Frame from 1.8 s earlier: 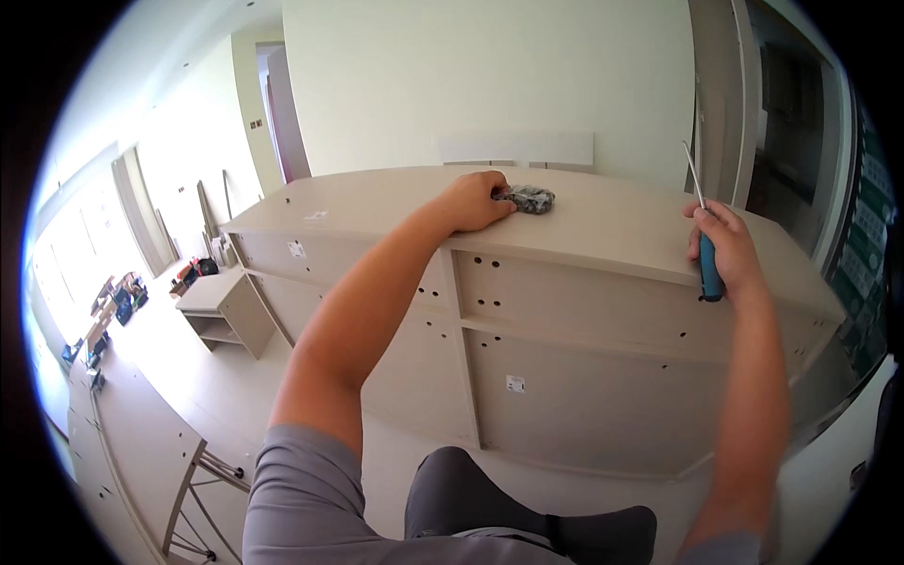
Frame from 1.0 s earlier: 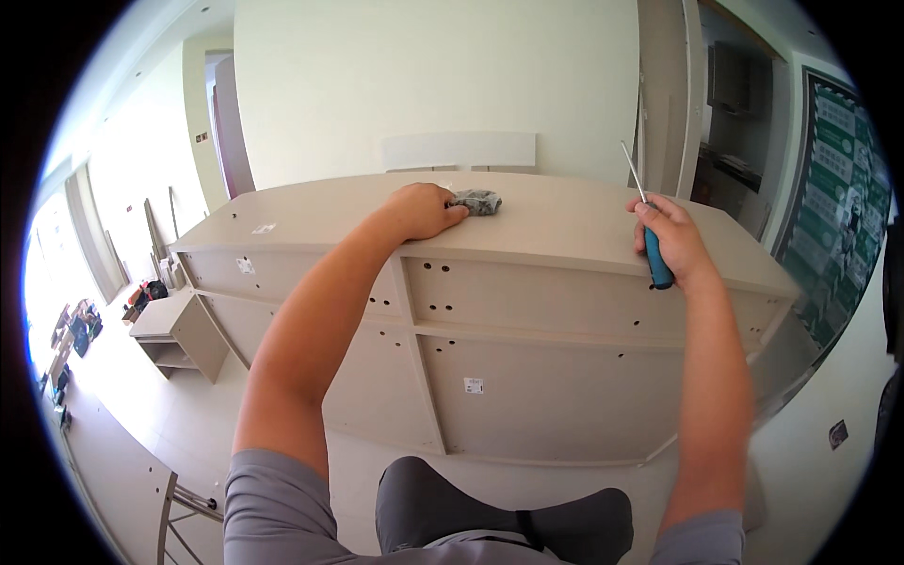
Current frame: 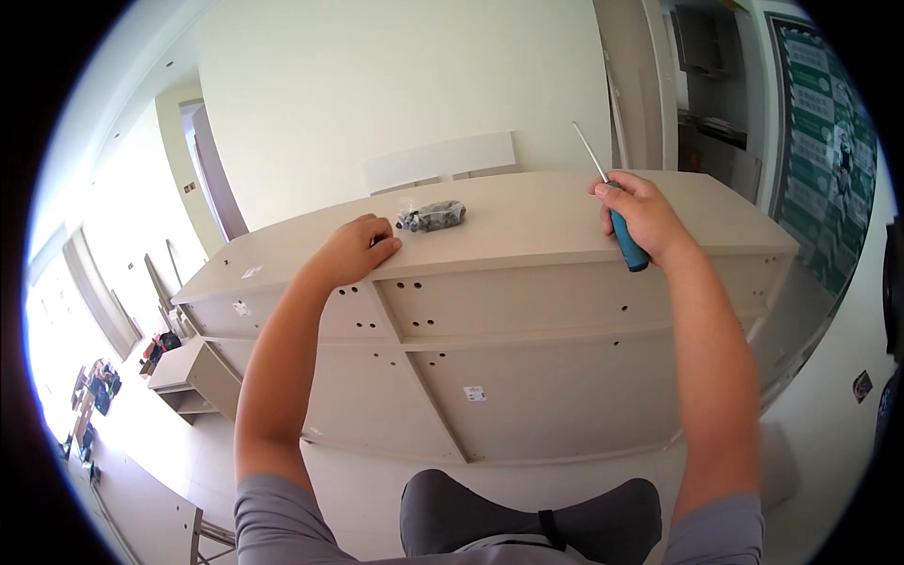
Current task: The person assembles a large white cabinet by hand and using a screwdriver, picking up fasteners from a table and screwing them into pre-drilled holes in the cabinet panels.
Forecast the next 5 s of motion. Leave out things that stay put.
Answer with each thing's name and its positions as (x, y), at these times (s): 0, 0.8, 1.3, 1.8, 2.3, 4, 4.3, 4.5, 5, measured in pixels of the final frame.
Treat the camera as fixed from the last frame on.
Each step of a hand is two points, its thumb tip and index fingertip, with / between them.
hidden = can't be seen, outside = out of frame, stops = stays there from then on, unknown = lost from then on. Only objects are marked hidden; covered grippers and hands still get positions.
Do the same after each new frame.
teal-handled screwdriver: (614, 212) (589, 447) (568, 496) (558, 493) (560, 512) (659, 469) (656, 469) (658, 469) (636, 473)
left hand: (396, 243)/(381, 247) (440, 446)/(451, 468) (499, 458)/(508, 463) (508, 452)/(511, 462) (535, 468)/(534, 466) unknown
right hand: (599, 186)/(591, 194) (584, 465)/(594, 442) (571, 512)/(577, 496) (565, 510)/(567, 495) (566, 522)/(560, 515) (655, 475)/(663, 470) (654, 472)/(653, 479) (649, 477)/(656, 482) (624, 480)/(626, 487)

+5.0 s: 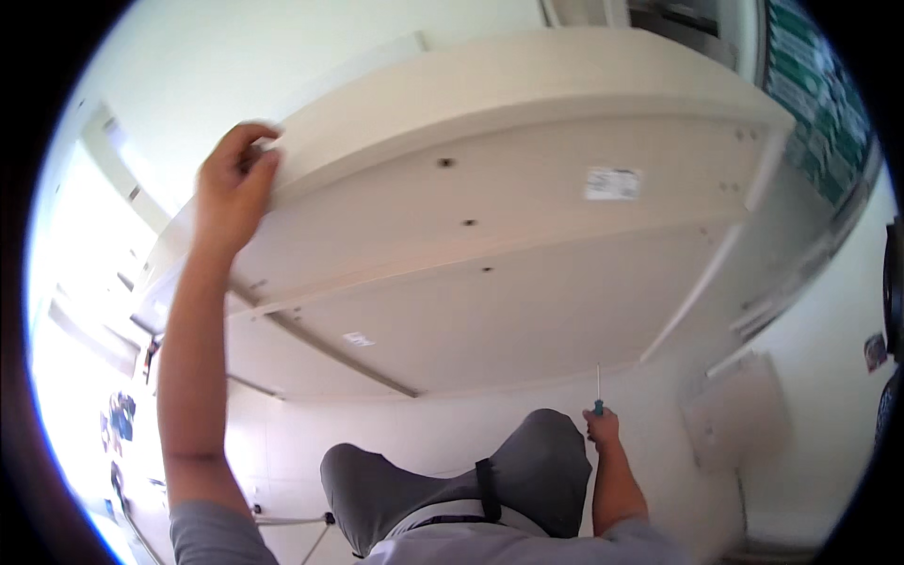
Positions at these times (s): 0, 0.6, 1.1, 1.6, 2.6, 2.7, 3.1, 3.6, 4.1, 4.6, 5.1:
teal-handled screwdriver: (599, 403) (514, 421) (363, 440) (369, 420) (349, 415) (341, 413) (304, 409) (282, 387) (273, 379) (287, 379) (307, 415)
small metal cam lock: hidden hidden hidden hidden hidden hidden (291, 348) (270, 327) (265, 326) (282, 324) (272, 325)
left hand: (269, 155)/(271, 140) (336, 352)/(337, 351) (340, 435)/(342, 424) (334, 428)/(339, 423) (324, 422)/(330, 419) (311, 416)/(316, 410) (286, 342)/(300, 355) (291, 339)/(304, 341) (326, 414)/(333, 411) (323, 418)/(331, 423) (280, 384)/(291, 388)
right hand: (585, 410)/(589, 418) (496, 434)/(511, 427) (367, 457)/(373, 437) (373, 432)/(382, 419) (357, 426)/(357, 410) (346, 424)/(349, 409) (301, 417)/(301, 422) (282, 387)/(279, 394) (280, 364)/(266, 380) (291, 356)/(279, 383) (297, 406)/(306, 424)

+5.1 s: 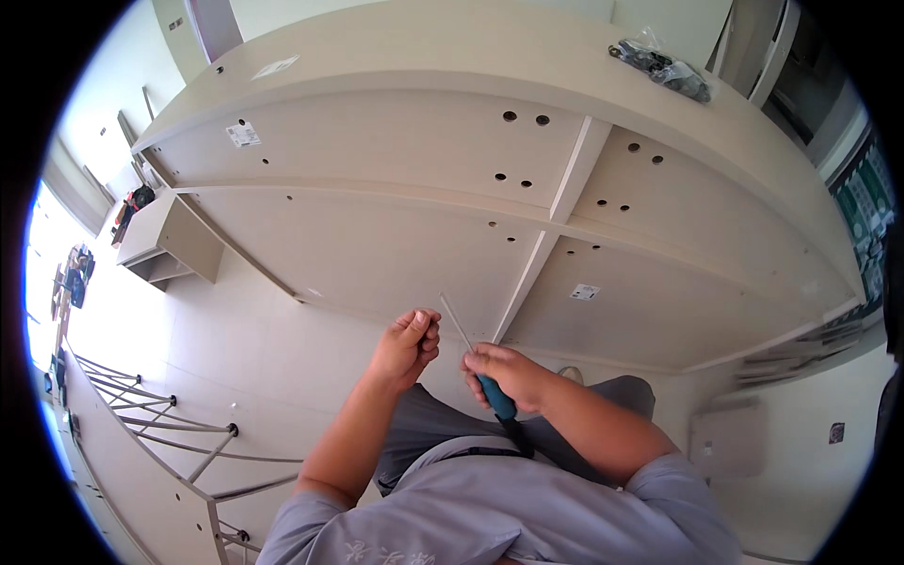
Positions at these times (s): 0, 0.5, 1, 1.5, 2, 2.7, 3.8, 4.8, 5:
teal-handled screwdriver: (477, 363) (505, 377) (510, 361) (530, 340) (501, 319) (481, 287) (473, 380) (405, 343) (352, 322)
small metal cam lock: hidden (459, 322) (469, 301) (486, 296) (494, 226) stops
small metal cam lock: hidden hidden hidden hidden hidden hidden (412, 365) (393, 284) (328, 256)
left hand: (422, 308)/(434, 317) (454, 308)/(463, 316) (472, 291)/(474, 295) (489, 283)/(494, 287) (485, 219)/(510, 242) (411, 366)/(414, 358) (421, 361)/(424, 356) (384, 382)/(408, 353) (342, 366)/(352, 345)
right hand: (469, 349)/(465, 373) (498, 379)/(487, 387) (503, 367)/(497, 365) (521, 350)/(527, 330) (498, 314)/(489, 304) (491, 282)/(471, 279) (471, 388)/(481, 396) (385, 358)/(381, 341) (424, 285)/(414, 251)

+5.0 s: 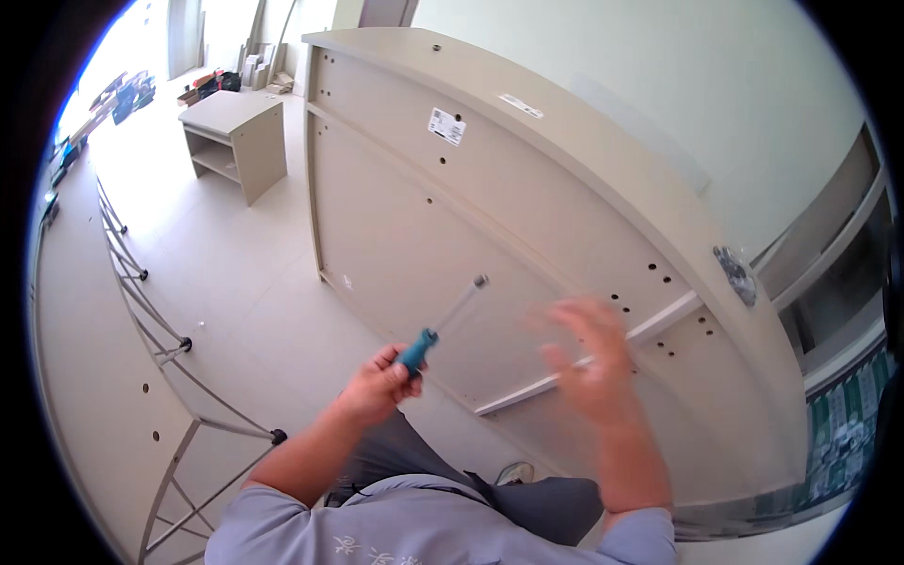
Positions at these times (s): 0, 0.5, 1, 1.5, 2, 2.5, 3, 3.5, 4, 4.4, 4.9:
teal-handled screwdriver: (429, 336) (382, 251) (398, 235) (384, 232) (382, 236) (386, 235) (352, 343) (568, 325) (639, 285) (645, 287) (414, 269)
small metal cam lock: (482, 281) (437, 205) stops
small metal cam lock: hidden hidden hidden hidden hidden hidden hidden (725, 223) (730, 245) (732, 252) (492, 205)
left hand: (401, 366)/(414, 353) (366, 279)/(360, 272) (379, 255)/(364, 235) (363, 253)/(364, 228) (368, 261)/(364, 235) (370, 261)/(365, 237) (350, 368)/(343, 348) (541, 353)/(544, 325) (622, 313)/(619, 293) (622, 313)/(623, 285) (391, 302)/(391, 275)
right hand: (553, 347)/(560, 320) (696, 295)/(716, 270) (696, 298)/(717, 273) (773, 292)/(771, 283) (750, 280)/(759, 262) (741, 261)/(733, 254) (712, 237)/(708, 231) (729, 231)/(722, 214) (727, 251)/(723, 236) (724, 262)/(720, 234) (675, 282)/(679, 217)

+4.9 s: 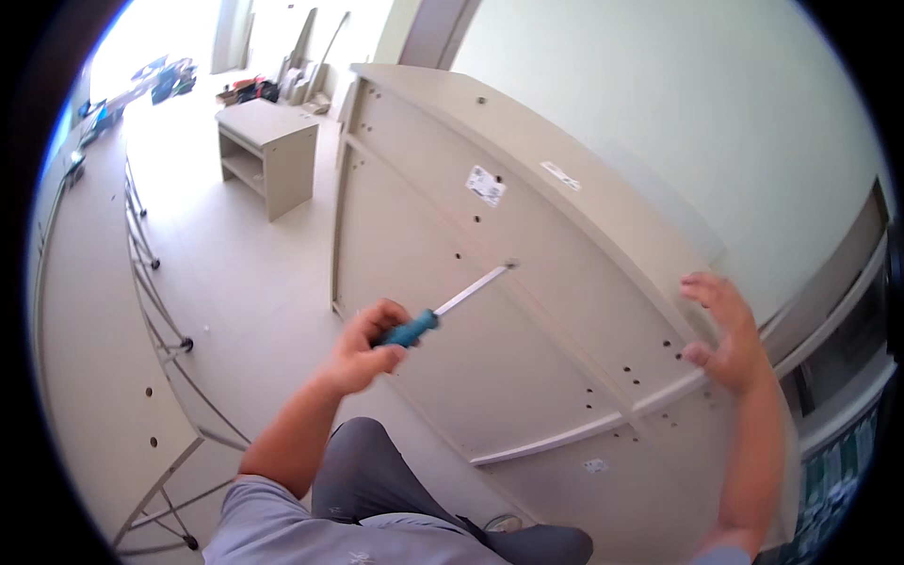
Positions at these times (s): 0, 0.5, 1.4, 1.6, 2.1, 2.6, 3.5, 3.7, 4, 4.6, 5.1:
teal-handled screwdriver: (428, 319) (315, 205) (312, 178) (322, 169) (317, 177) (313, 193) (494, 86) (567, 73) (660, 167) (562, 295) (573, 302)
small metal cam lock: (511, 264) (355, 169) (360, 163) (363, 163) (359, 162) hidden hidden hidden hidden hidden hidden
small metal cam lock: (480, 100) (480, 100) (480, 100) (480, 100) (480, 100) (480, 100) (579, 170) (605, 191) (643, 228) (682, 249) (665, 257)
left hand: (403, 349)/(404, 323) (300, 218)/(298, 215) (293, 172)/(292, 195) (308, 177)/(300, 179) (302, 196)/(297, 194) (313, 209)/(302, 206) (474, 98)/(474, 89) (572, 122)/(564, 114) (671, 226)/(655, 207) (565, 335)/(553, 315) (575, 343)/(559, 321)
right hand: (681, 351)/(690, 287) (638, 320)/(634, 242) (639, 317)/(633, 243) (643, 319)/(637, 246) (646, 313)/(632, 245) (645, 298)/(636, 247) (628, 292)/(620, 252) (666, 251)/(664, 227) (672, 251)/(675, 235) (705, 259)/(706, 249) (691, 262)/(680, 257)

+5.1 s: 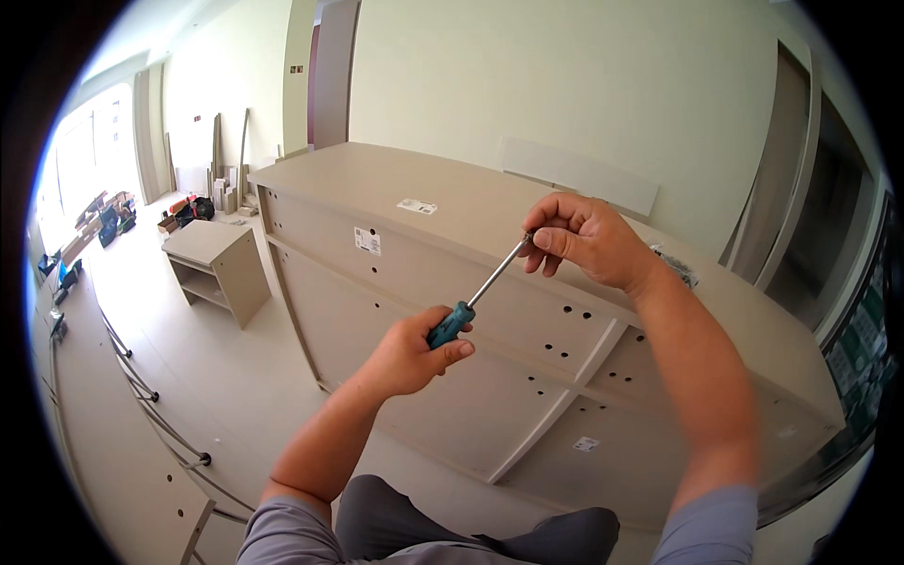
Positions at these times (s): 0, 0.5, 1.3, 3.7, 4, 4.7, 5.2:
teal-handled screwdriver: (463, 311) (460, 315) (450, 479) (483, 503) (467, 495) (355, 284) (464, 179)
small metal cam lock: (530, 236) (532, 242) (483, 444) (489, 473) hidden hidden hidden
left hand: (475, 345)/(462, 331) (469, 348)/(453, 334) (451, 497)/(448, 484) (487, 509)/(482, 510) (465, 504)/(459, 499) (381, 292)/(381, 282) (461, 193)/(455, 182)
right hand: (537, 232)/(531, 232) (535, 240)/(529, 237) (519, 215)/(533, 221) unknown

